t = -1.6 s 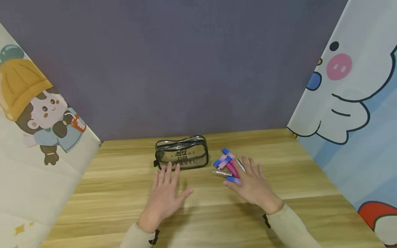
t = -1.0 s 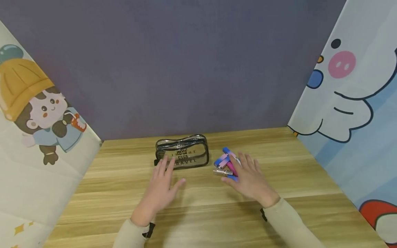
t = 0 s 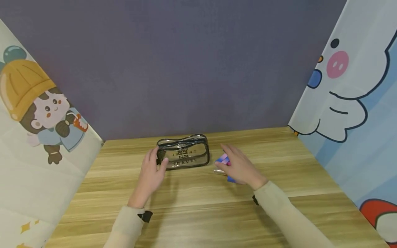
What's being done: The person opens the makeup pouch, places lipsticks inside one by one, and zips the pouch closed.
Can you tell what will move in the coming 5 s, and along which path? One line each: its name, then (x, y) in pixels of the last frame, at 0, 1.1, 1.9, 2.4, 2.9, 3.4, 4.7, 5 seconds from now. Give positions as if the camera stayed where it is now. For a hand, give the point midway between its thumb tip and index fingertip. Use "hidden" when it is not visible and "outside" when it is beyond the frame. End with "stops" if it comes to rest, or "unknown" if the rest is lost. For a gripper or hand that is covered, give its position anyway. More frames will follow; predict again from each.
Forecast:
left hand: (163, 153) (156, 144) (156, 145) (162, 152) (165, 155) (169, 157) (168, 152) (171, 152)
right hand: (220, 154) (211, 140) (206, 138) (204, 139) (200, 140) (202, 140) (209, 148) (210, 150)

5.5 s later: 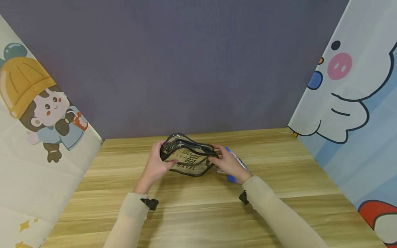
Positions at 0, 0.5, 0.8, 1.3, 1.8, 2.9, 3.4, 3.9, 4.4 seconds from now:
clear makeup pouch with black trim: (188, 156) (189, 156) (190, 155) (191, 155) (193, 155) (196, 157) stops
left hand: (173, 152) (175, 152) (176, 152) (179, 152) (182, 151) (188, 152) stops
right hand: (212, 152) (212, 151) (210, 150) (202, 144) (188, 140) (190, 148) (195, 146) stops

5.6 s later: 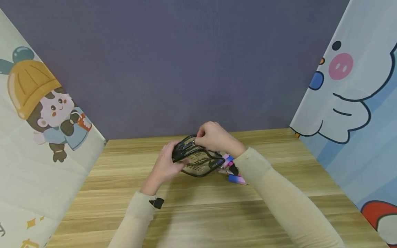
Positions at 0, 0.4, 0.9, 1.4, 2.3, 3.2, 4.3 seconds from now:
left hand: (186, 154) (185, 154) (185, 154) (184, 154) (182, 155) (180, 156) (179, 156)
right hand: (199, 143) (200, 142) (202, 141) (205, 141) (206, 144) (208, 145) (211, 147)

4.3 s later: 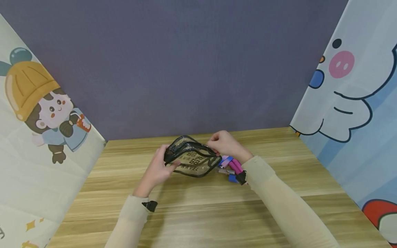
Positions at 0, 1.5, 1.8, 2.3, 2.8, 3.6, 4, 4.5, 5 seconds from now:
left hand: (178, 157) (174, 158) (173, 158) (173, 158) (172, 158) (169, 158) stops
right hand: (211, 147) (214, 150) (214, 150) (215, 151) (218, 153) (222, 153) (224, 154) (223, 156) (222, 159)

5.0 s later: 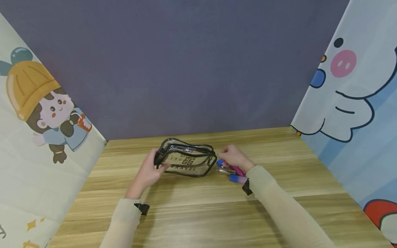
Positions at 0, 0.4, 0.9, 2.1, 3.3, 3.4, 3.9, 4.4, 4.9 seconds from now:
left hand: (168, 160) (167, 161) (167, 160) (166, 162) (166, 168) (166, 168) (166, 168) (163, 165) (160, 151)

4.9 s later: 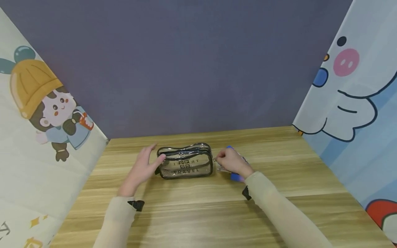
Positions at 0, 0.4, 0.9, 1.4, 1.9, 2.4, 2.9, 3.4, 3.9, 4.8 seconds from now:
clear makeup pouch with black trim: (185, 161) (185, 161) (185, 161) (185, 161) (185, 161) (185, 161) (189, 153) (186, 158) (183, 164) (183, 164)
left hand: (161, 150) (174, 149) (175, 151) (175, 152) (175, 154) (175, 155) (180, 148) unknown
right hand: (218, 161) (217, 161) (217, 162) (219, 162) (224, 160) (233, 161) (241, 150) (244, 164) (248, 168) (250, 171)

